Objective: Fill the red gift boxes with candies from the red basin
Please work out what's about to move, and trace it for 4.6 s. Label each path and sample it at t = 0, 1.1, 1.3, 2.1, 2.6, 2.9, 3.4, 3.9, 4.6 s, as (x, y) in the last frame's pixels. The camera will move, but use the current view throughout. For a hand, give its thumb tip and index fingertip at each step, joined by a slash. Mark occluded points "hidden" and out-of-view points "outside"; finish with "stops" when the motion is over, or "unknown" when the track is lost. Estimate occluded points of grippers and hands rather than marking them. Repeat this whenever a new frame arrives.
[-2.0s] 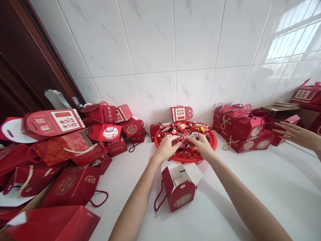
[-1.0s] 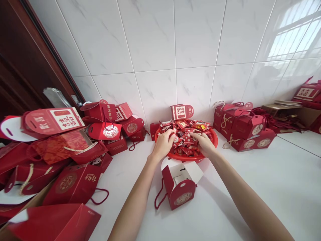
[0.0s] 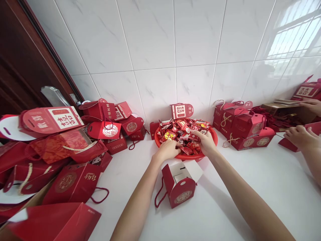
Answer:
red gift box with round gold emblem and cord handles: (179, 183) (179, 183) (179, 183) (180, 187) (181, 189) (181, 189) (181, 189) (181, 188) (182, 195)
handful of red wrapped candies: (197, 136) (193, 135) (193, 139) (185, 157) (181, 160) (176, 188) (176, 188) (176, 188) hidden
left hand: (178, 150)/(183, 152) (180, 138)/(177, 131) (177, 152)/(173, 153) (162, 174)/(169, 167) (162, 180)/(169, 169) (162, 182)/(169, 169) (176, 180)/(168, 175) (182, 206)/(169, 186) (180, 224)/(186, 182)
right hand: (191, 130)/(194, 128) (186, 132)/(186, 130) (184, 142)/(185, 140) (180, 164)/(185, 164) (174, 170)/(182, 167) (174, 150)/(181, 151) (177, 155)/(182, 158) (191, 167)/(198, 166) unknown

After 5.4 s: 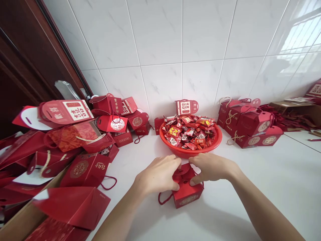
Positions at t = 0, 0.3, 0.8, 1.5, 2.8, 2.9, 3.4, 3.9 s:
red gift box with round gold emblem and cord handles: (187, 186) (186, 186) (185, 186) (185, 184) (188, 177) (192, 177) (235, 155) (270, 151)
left hand: (177, 187)/(176, 176) (179, 189)/(173, 184) (180, 192)/(178, 176) (181, 186)/(184, 166) (193, 160)/(195, 139) (195, 166)/(198, 138) (186, 146)/(187, 136) (183, 142)/(182, 138)
right hand: (192, 184)/(198, 175) (191, 185)/(185, 165) (192, 177)/(180, 160) (184, 169)/(180, 162) (185, 158)/(189, 150) (188, 157)/(190, 151) (252, 119)/(254, 118) (277, 130)/(279, 128)

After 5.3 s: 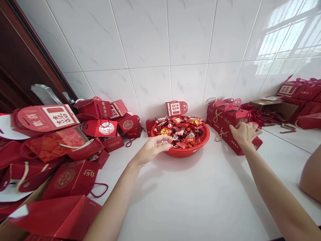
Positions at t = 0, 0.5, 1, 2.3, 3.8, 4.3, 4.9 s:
red gift box with white lining and knotted cord: (102, 109) (102, 109) (98, 109) (175, 174) (176, 183) (182, 175) (184, 176)
left hand: (173, 145)/(173, 141) (169, 142)/(169, 137) (119, 119)/(113, 110) (174, 151)/(175, 152) (162, 191)/(170, 173) (172, 180)/(174, 158) (175, 147)/(180, 152)

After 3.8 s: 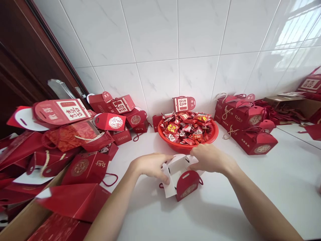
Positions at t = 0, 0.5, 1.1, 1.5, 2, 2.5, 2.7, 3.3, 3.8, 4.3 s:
red gift box with white lining and knotted cord: (183, 178) (189, 171) stops
handful of red and orange wrapped candies: hidden hidden hidden (189, 135) (197, 128) (201, 125) (201, 125) (202, 124) (200, 122) (200, 122)
left hand: (169, 185)/(177, 168) (179, 175)/(181, 154) (182, 143)/(186, 148) (183, 144)/(189, 133) (190, 145)/(189, 141) (192, 147)/(194, 149) (190, 147)/(194, 149) (193, 127)/(190, 129) (189, 123)/(185, 127) (188, 140)/(192, 138)
right hand: (191, 168)/(197, 166) (196, 157)/(196, 152) (187, 144)/(188, 142) (188, 141)/(185, 137) (192, 125)/(191, 126) (197, 119)/(197, 122) (197, 118)/(197, 121) (198, 118)/(196, 120) (195, 121)/(196, 120) (195, 123)/(197, 119)

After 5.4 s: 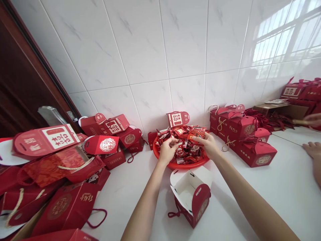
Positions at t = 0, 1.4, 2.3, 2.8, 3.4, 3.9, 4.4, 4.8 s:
left hand: (179, 144)/(178, 142) (174, 139)/(174, 139) (181, 150)/(182, 139) (182, 154)/(182, 145) (174, 138)/(174, 136) (176, 140)/(174, 131) (179, 139)/(181, 134) (171, 137)/(174, 134)
right hand: (191, 136)/(192, 133) (189, 140)/(190, 135) (193, 135)/(194, 132) (193, 136)/(194, 132) (192, 136)/(193, 133) (190, 138)/(191, 134) (187, 143)/(188, 140) (191, 136)/(190, 133)

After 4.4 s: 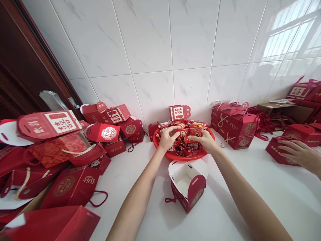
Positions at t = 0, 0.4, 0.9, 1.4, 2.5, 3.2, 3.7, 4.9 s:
handful of red and orange wrapped candies: (196, 134) (198, 131) stops
left hand: (179, 132)/(181, 128) (171, 130)/(174, 128) (176, 141)/(178, 134) (180, 136)/(179, 135) (171, 136)/(181, 127) (171, 138)/(179, 129) (163, 143)/(168, 143) (171, 148)/(172, 147)
right hand: (187, 137)/(188, 134) (191, 130)/(191, 128) (191, 130)/(191, 128) (192, 129)/(192, 128) (194, 128)/(194, 127) (194, 128)/(194, 128) stops

